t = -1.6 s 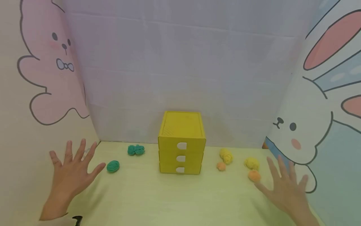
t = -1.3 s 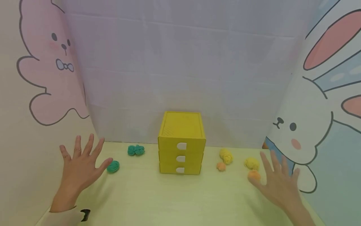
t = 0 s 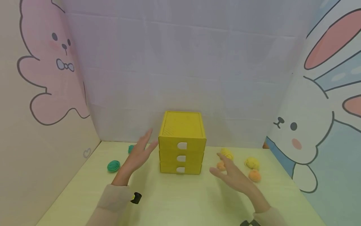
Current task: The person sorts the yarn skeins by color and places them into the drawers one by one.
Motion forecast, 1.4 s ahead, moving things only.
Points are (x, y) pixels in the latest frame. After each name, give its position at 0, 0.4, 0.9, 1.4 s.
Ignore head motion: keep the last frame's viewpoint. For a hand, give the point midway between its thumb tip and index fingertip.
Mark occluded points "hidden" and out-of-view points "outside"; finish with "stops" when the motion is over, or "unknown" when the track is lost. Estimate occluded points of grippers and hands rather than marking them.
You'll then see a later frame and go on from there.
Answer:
left hand: (153, 134) (157, 130) (160, 128) (161, 126)
right hand: (214, 161) (201, 166) (190, 161) (183, 152)

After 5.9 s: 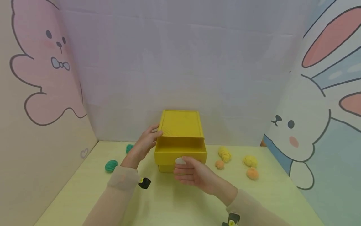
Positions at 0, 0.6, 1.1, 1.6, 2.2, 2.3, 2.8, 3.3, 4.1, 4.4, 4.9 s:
right hand: (178, 162) (178, 164) (178, 166) (177, 169) (180, 173) (183, 176) (211, 175) (224, 164) (217, 162) (216, 164) (216, 165)

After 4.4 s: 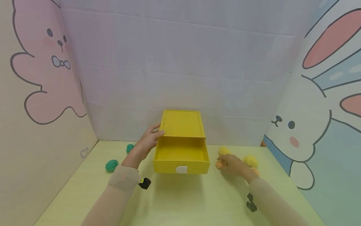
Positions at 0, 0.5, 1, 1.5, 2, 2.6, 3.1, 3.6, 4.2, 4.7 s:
small orange yarn skein: (220, 164) (220, 166) (224, 158) (215, 138) (184, 140) (170, 151) (167, 153) stops
right hand: (217, 164) (217, 165) (221, 158) (211, 139) (182, 141) (166, 152) (164, 155) (165, 153) (208, 140) (239, 151)

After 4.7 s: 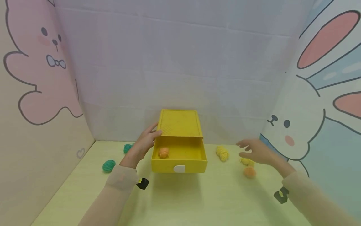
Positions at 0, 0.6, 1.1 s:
right hand: (236, 150) (247, 165) (245, 169)

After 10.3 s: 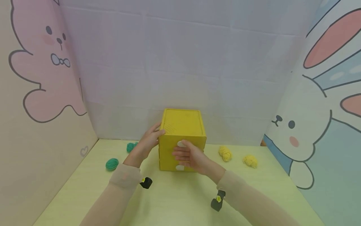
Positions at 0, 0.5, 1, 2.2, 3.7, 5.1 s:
yellow middle drawer with white handle: (178, 156) (178, 156) (178, 156) (181, 156) (180, 164) (180, 179)
right hand: (177, 145) (177, 146) (180, 155) (178, 158) (177, 167) (176, 188)

